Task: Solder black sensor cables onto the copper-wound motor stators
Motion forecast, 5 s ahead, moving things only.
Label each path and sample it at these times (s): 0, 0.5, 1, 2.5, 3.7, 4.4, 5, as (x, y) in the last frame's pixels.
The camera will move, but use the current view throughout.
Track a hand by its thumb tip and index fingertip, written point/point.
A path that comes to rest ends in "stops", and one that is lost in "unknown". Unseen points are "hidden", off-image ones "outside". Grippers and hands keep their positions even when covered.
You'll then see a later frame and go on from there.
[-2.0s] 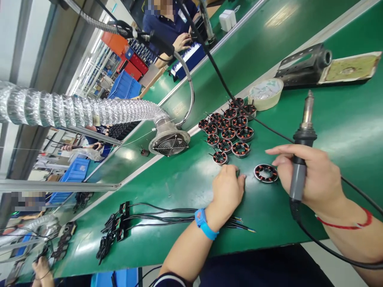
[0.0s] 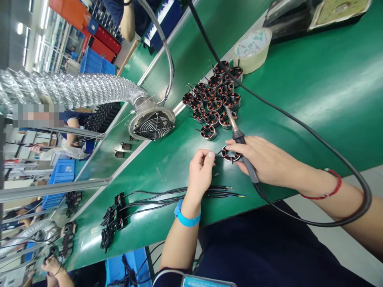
soldering iron: (243, 149) (234, 152) (236, 152) (211, 150) (201, 148) (202, 159) (191, 171)
black sensor cable: (178, 189) (174, 193) (174, 193) (174, 193) (176, 200) (160, 179) (140, 195)
copper-wound motor stator: (232, 154) (226, 157) (226, 158) (191, 154) (196, 156) (193, 155) (193, 155)
left hand: (213, 152)/(213, 157) (214, 150)/(213, 157) (218, 160)/(216, 161) (149, 169)/(151, 175) (198, 186)/(201, 183) (186, 173)/(192, 177) (172, 181)/(186, 183)
right hand: (237, 159)/(227, 150) (227, 161)/(219, 153) (227, 161)/(221, 153) (204, 154)/(195, 149) (200, 147)/(190, 149) (193, 166)/(187, 158) (173, 176)/(175, 160)

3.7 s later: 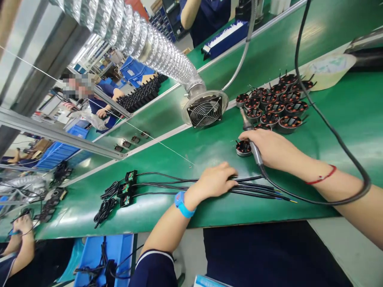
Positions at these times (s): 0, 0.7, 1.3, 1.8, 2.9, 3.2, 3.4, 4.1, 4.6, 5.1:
soldering iron: (253, 142) (270, 144) (270, 146) (262, 144) (262, 144) (257, 152) (256, 152) (264, 148) (270, 157) (268, 160)
black sensor cable: (221, 181) (236, 144) (230, 144) (225, 148) (228, 146) (224, 148) (224, 147) (211, 146) (213, 143) (213, 143)
left hand: (234, 181)/(236, 179) (235, 159)/(233, 167) (226, 159)/(229, 170) (227, 158)/(235, 171) (242, 153)/(239, 167) (242, 159)/(232, 163) (237, 157)/(232, 161) (227, 149)/(225, 151) stops
right hand: (251, 141)/(238, 140) (250, 151)/(252, 139) (243, 149)/(242, 137) (241, 152)/(241, 138) (242, 153)/(242, 142) (238, 156)/(239, 145) (238, 155)/(239, 144) (249, 146)/(241, 132) (253, 157)/(256, 155) (252, 159)/(260, 163)

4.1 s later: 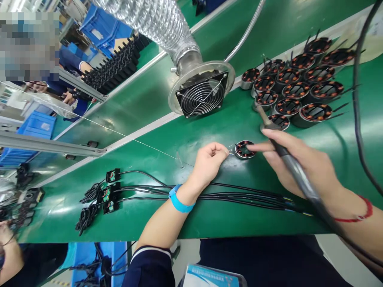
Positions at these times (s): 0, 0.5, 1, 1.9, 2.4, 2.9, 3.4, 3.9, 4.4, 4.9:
soldering iron: (287, 158) (294, 171) (289, 173) (280, 162) (255, 149) (256, 143) (252, 148) (256, 147) (262, 144) (261, 146)
left hand: (229, 151)/(227, 153) (227, 148)/(227, 152) (227, 147)/(227, 150) (227, 147)/(227, 150) (226, 146)/(226, 149) (226, 146)/(222, 148) (226, 144)/(220, 149) (233, 146)/(223, 151) (236, 145)/(226, 151) (235, 149)/(232, 154)
right hand: (261, 151)/(254, 132) (267, 167)/(271, 165) (266, 171)/(273, 171) (255, 158)/(250, 140) (238, 144)/(224, 137) (236, 148)/(232, 130) (232, 150)/(225, 139) (241, 146)/(229, 131) (236, 148)/(234, 128) (236, 149)/(232, 131)

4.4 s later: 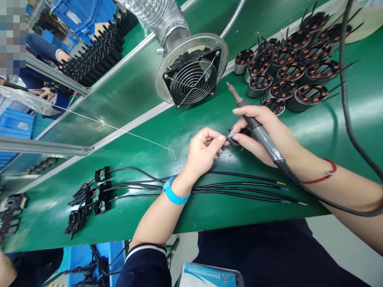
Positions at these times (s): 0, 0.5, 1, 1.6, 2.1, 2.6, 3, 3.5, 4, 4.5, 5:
soldering iron: (257, 129) (256, 131) (252, 133) (305, 143) (296, 166) (294, 166) (294, 151) (253, 137) (251, 135) (254, 132) (249, 139)
left hand: (230, 132)/(220, 140) (229, 137)/(227, 142) (220, 139)/(219, 143) (223, 141)/(223, 146) (223, 140)/(222, 145) (222, 140)/(223, 144) (222, 139)/(223, 144) (223, 139)/(223, 144) (219, 136)/(220, 139) (226, 137)/(226, 143) (218, 136)/(221, 138)
right hand: (231, 136)/(228, 113) (231, 137)/(226, 117) (232, 135)/(222, 119) (272, 140)/(268, 125) (265, 158)/(260, 156) (265, 158)/(263, 155) (259, 147)/(249, 126) (235, 137)/(223, 121) (233, 136)/(225, 119) (232, 136)/(226, 117) (240, 135)/(223, 123)

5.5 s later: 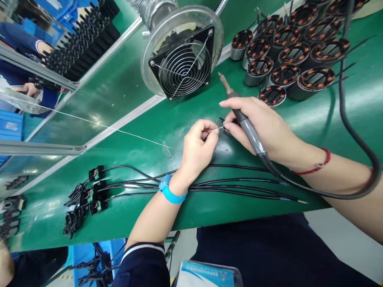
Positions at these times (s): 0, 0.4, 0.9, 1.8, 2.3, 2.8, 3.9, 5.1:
soldering iron: (244, 122) (306, 130) (293, 155) (294, 137) (246, 125) (245, 126) (246, 120) (257, 123)
copper-wound motor stator: (230, 126) (234, 124) (234, 124) (234, 124) (231, 125) (227, 130) (232, 129) (236, 144)
right hand: (227, 123)/(215, 108) (267, 128)/(260, 109) (259, 149)/(259, 146) (253, 133)/(238, 112) (232, 129)/(221, 113) (225, 132)/(217, 116) (230, 124)/(220, 109) (230, 129)/(224, 108)

